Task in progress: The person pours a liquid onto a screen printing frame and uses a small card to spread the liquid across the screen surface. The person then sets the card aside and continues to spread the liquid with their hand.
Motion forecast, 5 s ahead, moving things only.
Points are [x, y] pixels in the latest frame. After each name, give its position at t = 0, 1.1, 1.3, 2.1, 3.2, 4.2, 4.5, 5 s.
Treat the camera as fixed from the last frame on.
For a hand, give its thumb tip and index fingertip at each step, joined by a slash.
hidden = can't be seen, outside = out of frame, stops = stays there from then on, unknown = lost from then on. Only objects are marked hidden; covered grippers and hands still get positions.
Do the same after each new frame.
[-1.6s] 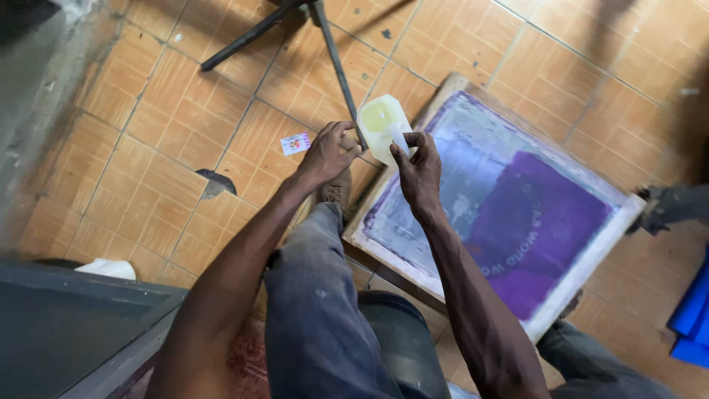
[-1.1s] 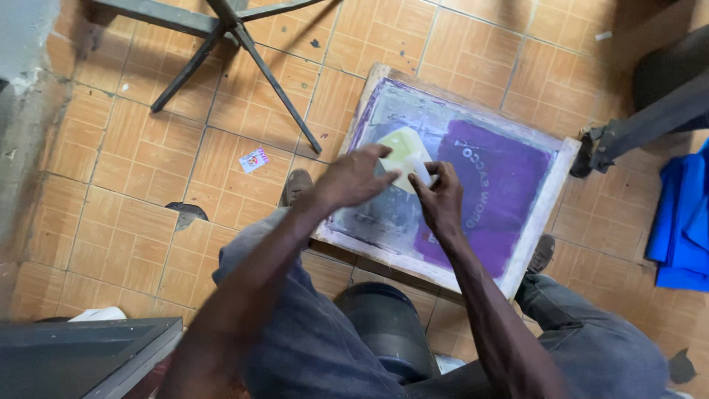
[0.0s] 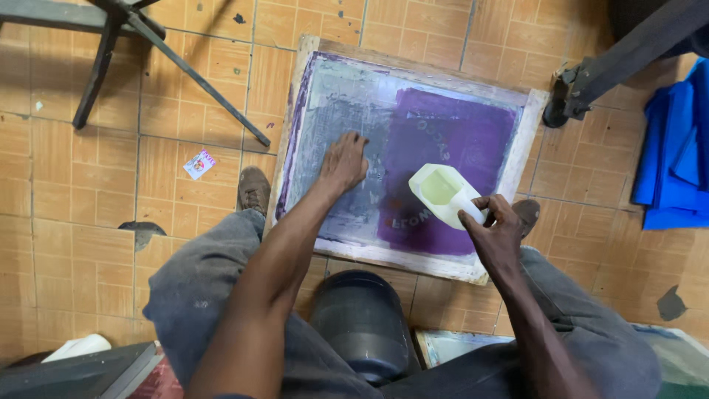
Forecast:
cut-open white plastic jug: [445, 196] [433, 175] [434, 175] [438, 181] [437, 155] [439, 147] stops
left hand: [366, 162]/[366, 145] [390, 106]/[389, 99] [388, 112]/[386, 109] [359, 233]/[359, 223] [400, 257]/[399, 239] stops
right hand: [459, 212]/[471, 206] [442, 191]/[451, 192] [442, 191]/[451, 192] [448, 190]/[456, 186] [457, 143]/[459, 132] [461, 120]/[463, 117] stops

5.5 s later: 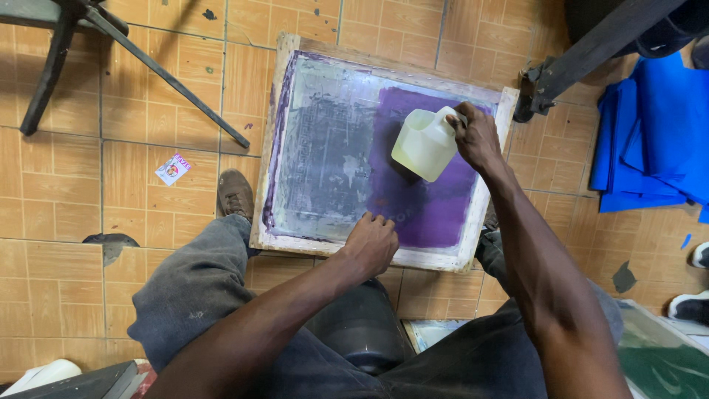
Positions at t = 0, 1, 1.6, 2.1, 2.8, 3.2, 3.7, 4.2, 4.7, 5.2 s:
cut-open white plastic jug: [427, 144] [426, 178] [425, 182] [423, 184] [434, 174] [469, 157] [480, 144] [479, 142] [477, 140] [479, 157]
left hand: [387, 251]/[385, 240] [390, 249]/[387, 236] [390, 250]/[388, 236] [390, 249]/[386, 238] [386, 250]/[385, 240] [384, 254]/[383, 241] [391, 232]/[389, 222] [395, 155]/[397, 159] [397, 156]/[400, 160] [396, 149]/[400, 152]
right hand: [447, 113]/[449, 115] [448, 173]/[451, 166] [431, 191]/[441, 190] [409, 200]/[464, 190] [416, 189]/[459, 179] [446, 171]/[491, 165] [463, 161]/[504, 152] [466, 158]/[503, 149] [467, 159]/[500, 146] [459, 173]/[501, 170]

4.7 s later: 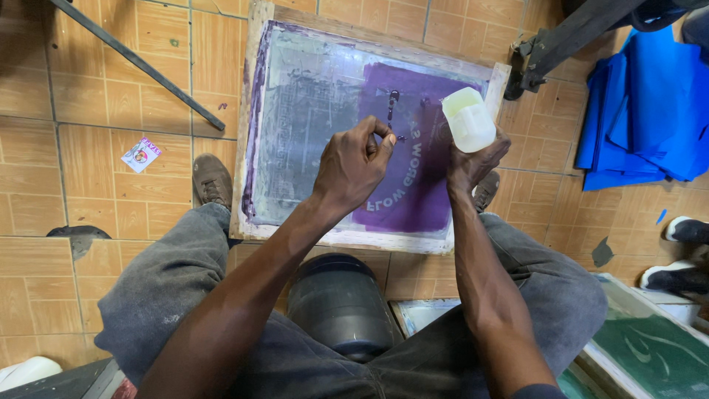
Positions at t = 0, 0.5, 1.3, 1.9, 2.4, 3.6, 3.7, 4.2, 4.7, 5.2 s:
cut-open white plastic jug: [469, 120] [470, 138] [460, 182] [459, 188] [460, 184] [453, 183] [453, 183] [449, 182] [478, 163] [487, 133]
right hand: [457, 139]/[493, 126] [450, 154]/[492, 151] [438, 195]/[481, 198] [439, 200]/[477, 202] [440, 197]/[480, 197] [441, 193]/[476, 192] [440, 193]/[476, 192] [439, 192]/[475, 189] [457, 176]/[500, 177] [467, 147]/[507, 151]

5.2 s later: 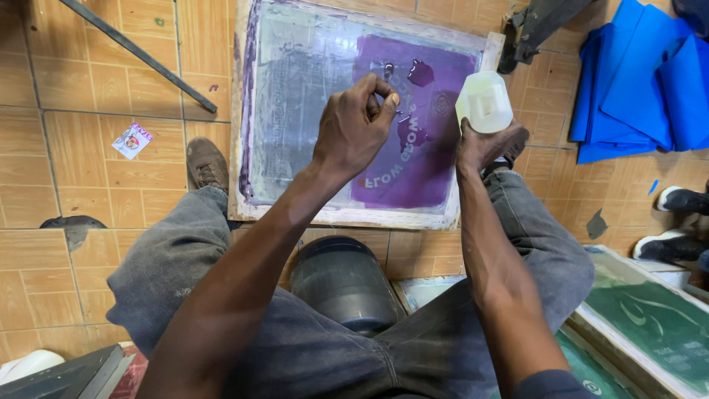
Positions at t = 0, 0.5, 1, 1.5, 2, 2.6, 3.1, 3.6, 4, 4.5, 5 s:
cut-open white plastic jug: [484, 102] [483, 94] [487, 97] [463, 149] [454, 184] [451, 199] [450, 200] [453, 203] [459, 196] [429, 188] [415, 183]
right hand: [464, 117]/[505, 119] [464, 114]/[505, 112] [467, 114]/[508, 118] [445, 161]/[489, 163] [434, 198]/[473, 196] [433, 214]/[467, 216] [433, 216]/[468, 215] [434, 217]/[470, 217] [440, 208]/[476, 212] [414, 203]/[453, 199] [405, 197]/[441, 187]

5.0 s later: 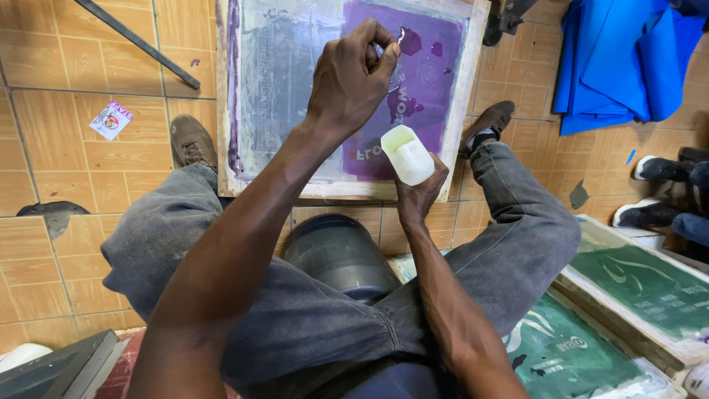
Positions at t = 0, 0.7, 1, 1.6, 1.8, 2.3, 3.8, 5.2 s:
cut-open white plastic jug: [407, 154] [408, 144] [397, 143] [385, 143] [387, 144] [389, 144] [332, 65] [293, 43]
left hand: [395, 47]/[389, 56] [395, 43]/[390, 53] [394, 37]/[387, 48] [388, 29]/[383, 38] [389, 31]/[384, 41] [392, 44]/[386, 54] [366, 78]/[358, 70] [342, 75]/[318, 51]
right hand: [397, 170]/[433, 157] [395, 163]/[433, 150] [384, 161]/[422, 144] [378, 156]/[409, 135] [380, 157]/[411, 136] [388, 158]/[414, 139] [330, 97]/[363, 74] [311, 74]/[314, 59]

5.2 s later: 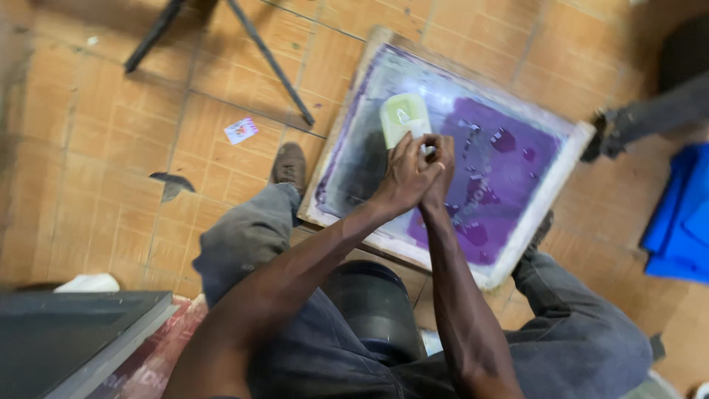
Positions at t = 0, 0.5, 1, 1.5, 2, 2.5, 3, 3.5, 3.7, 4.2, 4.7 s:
cut-open white plastic jug: [405, 122] [347, 68] [305, 65] [271, 86] [273, 97] [269, 95] [293, 101] stops
small printed card: [240, 131] [240, 131] [240, 131] [240, 131] [240, 131] [240, 131] [240, 131] [238, 143] [237, 140] [301, 127] [406, 144]
left hand: [441, 165]/[426, 138] [355, 111]/[344, 86] [300, 94]/[299, 77] [273, 110]/[263, 89] [273, 116]/[265, 100] [256, 143]/[248, 133] [241, 154]/[226, 148] [241, 153]/[223, 145] [238, 149]/[219, 136] [287, 129]/[284, 109] [387, 139]/[395, 111]
right hand: [413, 152]/[420, 142] [349, 88]/[357, 87] [297, 75]/[307, 77] [263, 94]/[272, 92] [267, 107]/[275, 103] [246, 118]/[233, 114] [243, 141]/[238, 124] [243, 146]/[248, 137] [240, 146]/[246, 140] [305, 129]/[312, 130] [412, 145]/[420, 146]

